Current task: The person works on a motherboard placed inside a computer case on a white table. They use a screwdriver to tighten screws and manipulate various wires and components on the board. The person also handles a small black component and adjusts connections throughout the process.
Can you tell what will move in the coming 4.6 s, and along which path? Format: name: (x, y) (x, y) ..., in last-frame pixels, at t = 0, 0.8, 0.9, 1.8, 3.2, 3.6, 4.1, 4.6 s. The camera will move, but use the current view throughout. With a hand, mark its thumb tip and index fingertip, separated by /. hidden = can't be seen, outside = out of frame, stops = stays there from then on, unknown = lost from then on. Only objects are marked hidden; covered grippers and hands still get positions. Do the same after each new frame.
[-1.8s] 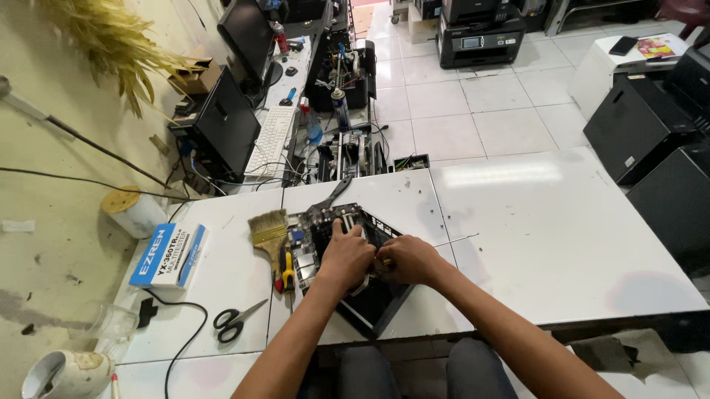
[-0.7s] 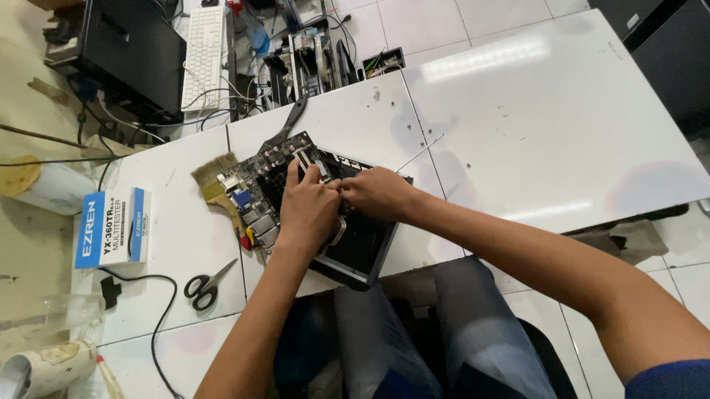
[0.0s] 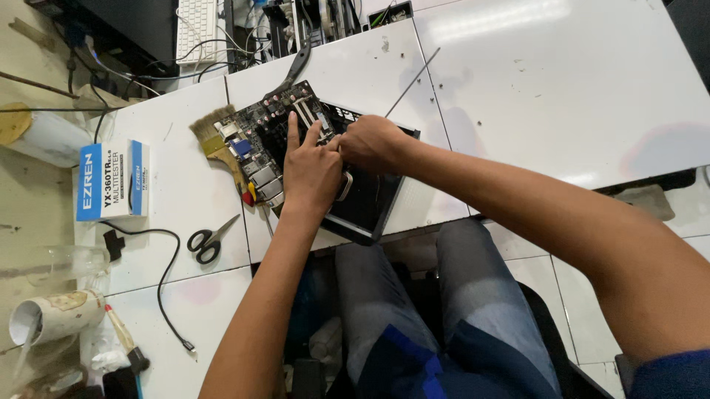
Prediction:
long screwdriver with yellow-black handle: (388, 114) (393, 109) (390, 108) (390, 104) (399, 113) (401, 114) (400, 114) (407, 115)
right hand: (353, 148)/(363, 157) (356, 157)/(362, 153) (363, 149)/(365, 150) (359, 151)/(367, 150) (357, 150)/(354, 147) (359, 150)/(355, 145) (356, 153)/(347, 138) (358, 153)/(353, 143)

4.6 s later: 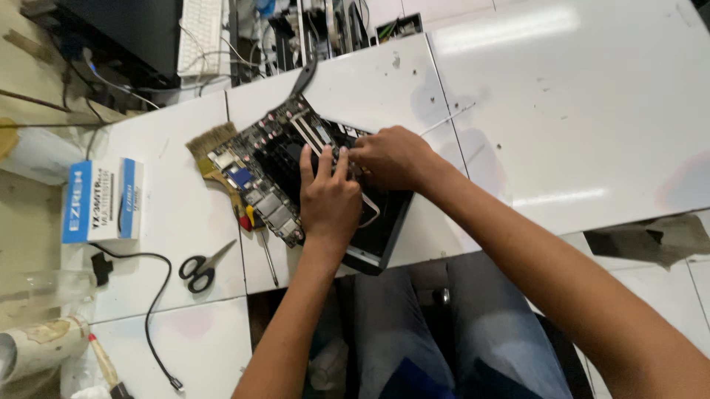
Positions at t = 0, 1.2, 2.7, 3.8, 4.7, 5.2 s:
motherboard: (277, 166) (285, 168) (284, 156) (284, 162) (230, 172) (232, 176)
long screwdriver with yellow-black handle: (422, 133) (418, 131) (394, 123) (393, 117) (468, 131) (483, 115)
short power adapter cable with yellow wires: hidden hidden hidden hidden (394, 207) (403, 166)
left hand: (358, 177)/(353, 175) (357, 177)/(351, 167) (354, 177)/(351, 165) (354, 177)/(350, 157) (316, 176)/(306, 167) (319, 175)/(309, 165)
right hand: (367, 173)/(361, 162) (367, 174)/(358, 158) (355, 160)/(368, 166) (366, 168)/(373, 169) (394, 162)/(391, 151) (419, 134)/(419, 126)

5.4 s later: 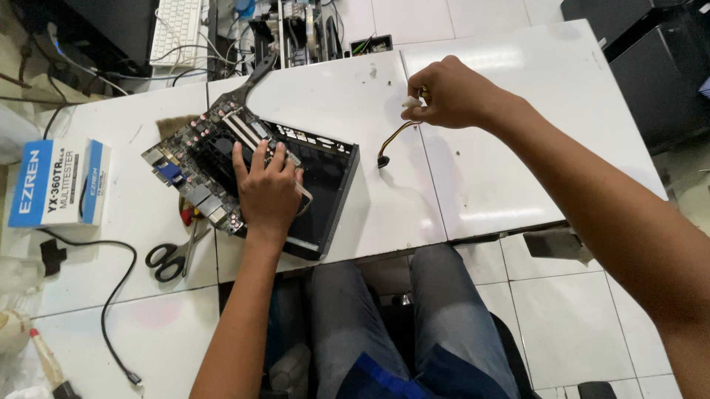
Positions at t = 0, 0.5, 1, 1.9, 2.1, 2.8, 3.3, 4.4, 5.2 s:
motherboard: (216, 163) (219, 166) (223, 168) (260, 176) (261, 182) (267, 175) (270, 173) (270, 176) (277, 173)
long screwdriver with yellow-black handle: (427, 98) (516, 49) (593, 150) (356, 174) (393, 177) (395, 168) (440, 167) (405, 172) (400, 183)
short power adapter cable with yellow wires: (398, 131) (461, 42) (482, 97) (484, 103) stops
left hand: (299, 171)/(292, 161) (300, 181)/(292, 163) (295, 180)/(294, 160) (327, 206)/(331, 177) (316, 182)/(315, 162) (317, 168)/(315, 152) (330, 176)/(323, 155) (330, 167)/(327, 166) (330, 163)/(329, 162)
right hand: (412, 112)/(415, 109) (493, 63)/(498, 63) (482, 119)/(516, 107) (346, 184)/(325, 172) (340, 204)/(332, 197) (314, 170)/(329, 168) (370, 174)/(359, 181) (341, 155)/(356, 164) (338, 158)/(348, 163)

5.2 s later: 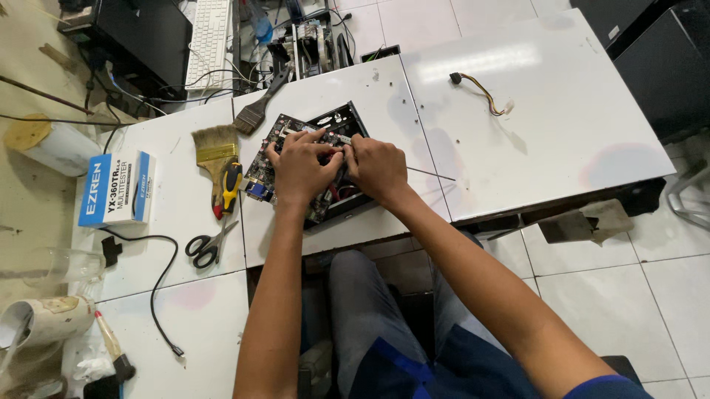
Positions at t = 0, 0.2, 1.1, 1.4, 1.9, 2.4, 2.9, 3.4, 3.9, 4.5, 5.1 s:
motherboard: (294, 164) (292, 165) (290, 168) (290, 171) (288, 172) (285, 175) stops
long screwdriver with yellow-black handle: (405, 167) (404, 168) (405, 166) (404, 165) (412, 163) (413, 143) (414, 121) (421, 124) (421, 124) (414, 125) (357, 121)
left hand: (340, 153)/(339, 153) (340, 154)/(338, 153) (342, 155)/(336, 153) (342, 169)/(337, 157) (349, 174)/(339, 157) (346, 170)/(338, 155) stops
right hand: (347, 148)/(357, 153) (347, 147)/(356, 154) (347, 147)/(357, 155) (348, 150)/(356, 157) (352, 150)/(358, 155) (350, 147)/(357, 154) (349, 154)/(367, 149) (358, 155)/(364, 149) (362, 154)/(364, 150) (356, 164)/(364, 153) (349, 123)/(362, 134)

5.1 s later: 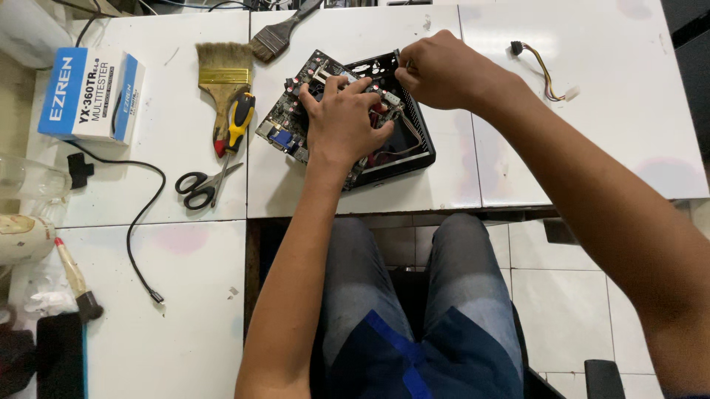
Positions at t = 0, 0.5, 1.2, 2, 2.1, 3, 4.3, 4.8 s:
long screwdriver with yellow-black handle: (413, 69) (454, 118) stops
left hand: (393, 124)/(381, 114) (392, 110)/(378, 95) (373, 93)/(372, 93) (373, 100)/(377, 93) (374, 101)/(377, 93) (378, 97)/(377, 92) (387, 103)/(362, 78) (381, 122)/(375, 96)
right hand: (404, 69)/(414, 86) (390, 87)/(402, 93) (383, 93)/(399, 89) (386, 104)/(397, 101) (386, 104)/(397, 101) (389, 106)/(396, 101) (388, 95)/(396, 100) (389, 95)/(398, 96)

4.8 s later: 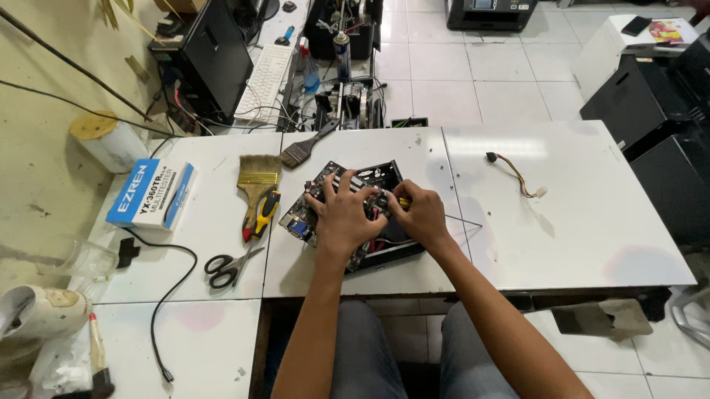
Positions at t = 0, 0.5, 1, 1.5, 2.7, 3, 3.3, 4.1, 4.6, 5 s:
motherboard: (327, 211) (324, 210) (325, 210) (330, 208) (341, 219) (330, 211) (325, 210) stops
long screwdriver with yellow-black handle: (442, 214) (440, 213) (442, 214) (454, 213) (440, 232) (454, 233) (445, 228) (461, 208) (470, 196) (408, 176)
right hand: (388, 196)/(396, 197) (389, 198)/(397, 201) (390, 193)/(392, 196) (387, 196)/(394, 201) (389, 204)/(400, 216) (389, 197)/(396, 212) (389, 194)/(396, 208) (393, 202)/(403, 211) (393, 199)/(409, 208) (400, 195)/(404, 196)

